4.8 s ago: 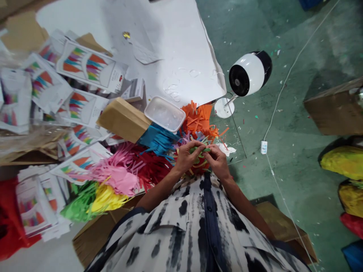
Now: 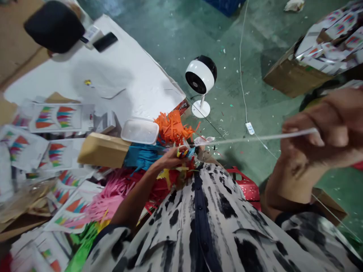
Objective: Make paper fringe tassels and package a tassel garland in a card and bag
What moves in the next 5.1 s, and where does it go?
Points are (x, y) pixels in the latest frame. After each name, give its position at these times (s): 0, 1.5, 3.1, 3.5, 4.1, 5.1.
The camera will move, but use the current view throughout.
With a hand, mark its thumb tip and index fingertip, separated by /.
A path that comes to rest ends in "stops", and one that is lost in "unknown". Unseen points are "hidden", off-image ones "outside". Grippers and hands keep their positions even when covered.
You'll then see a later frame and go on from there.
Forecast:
multicolored paper tassel garland: (180, 163) hidden hidden hidden (60, 216) (175, 180)
white string: (250, 139) (218, 131) (177, 169) (167, 188) hidden hidden

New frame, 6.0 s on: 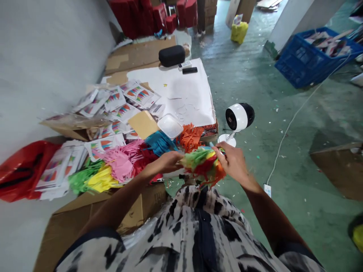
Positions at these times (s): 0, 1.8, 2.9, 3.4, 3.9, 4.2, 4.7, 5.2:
multicolored paper tassel garland: (203, 164) (178, 167) (193, 166) (192, 175) (198, 186) (187, 181) (178, 183) (140, 138)
white string: hidden hidden hidden (199, 166) (194, 173) (187, 173) (181, 174) (174, 158)
left hand: (184, 172)/(189, 164) (182, 162)/(178, 150) (197, 171)/(196, 157) (191, 177)/(193, 173) (186, 179)/(189, 175) (182, 185)/(187, 180) (169, 183)/(170, 181) (147, 141)/(146, 143)
right hand: (212, 150)/(212, 150) (194, 162)/(193, 163) (195, 153)/(193, 157) (195, 159)/(200, 164) (193, 163)/(197, 168) (188, 171)/(195, 176) (189, 169)/(196, 176) (193, 169)/(199, 175)

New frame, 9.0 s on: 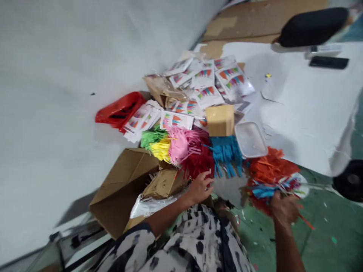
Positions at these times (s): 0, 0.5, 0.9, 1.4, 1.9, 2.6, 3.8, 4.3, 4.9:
multicolored paper tassel garland: (275, 189) (279, 195) stops
printed garland packaging card: (138, 119) (138, 119) (138, 117) (136, 113) (188, 142) (227, 185) (220, 188) (219, 188) (217, 192)
left hand: (213, 188)/(215, 182) (150, 126)/(150, 125) (150, 126)/(149, 124) (126, 109)/(126, 111) (186, 169)/(191, 164) (227, 171)/(226, 171) (225, 174)/(229, 173) (223, 180)/(228, 172) (221, 188)/(225, 173)

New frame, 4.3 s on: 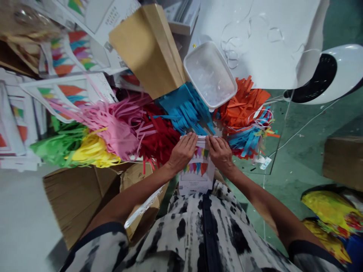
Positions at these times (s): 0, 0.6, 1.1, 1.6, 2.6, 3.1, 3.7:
printed garland packaging card: (196, 164) (194, 173) (187, 186) (180, 210) (165, 213) (159, 222) (159, 208)
left hand: (197, 149)/(199, 136) (198, 160)/(196, 143) (186, 171)/(187, 165) (181, 182)/(178, 160) (108, 227)/(116, 178) (125, 209)/(132, 187) (127, 198)/(134, 177)
right hand: (210, 146)/(205, 137) (207, 141)/(206, 137) (201, 156)/(198, 146) (194, 174)/(200, 169) (217, 168)/(218, 157) (210, 161)/(216, 158) (201, 155)/(209, 153)

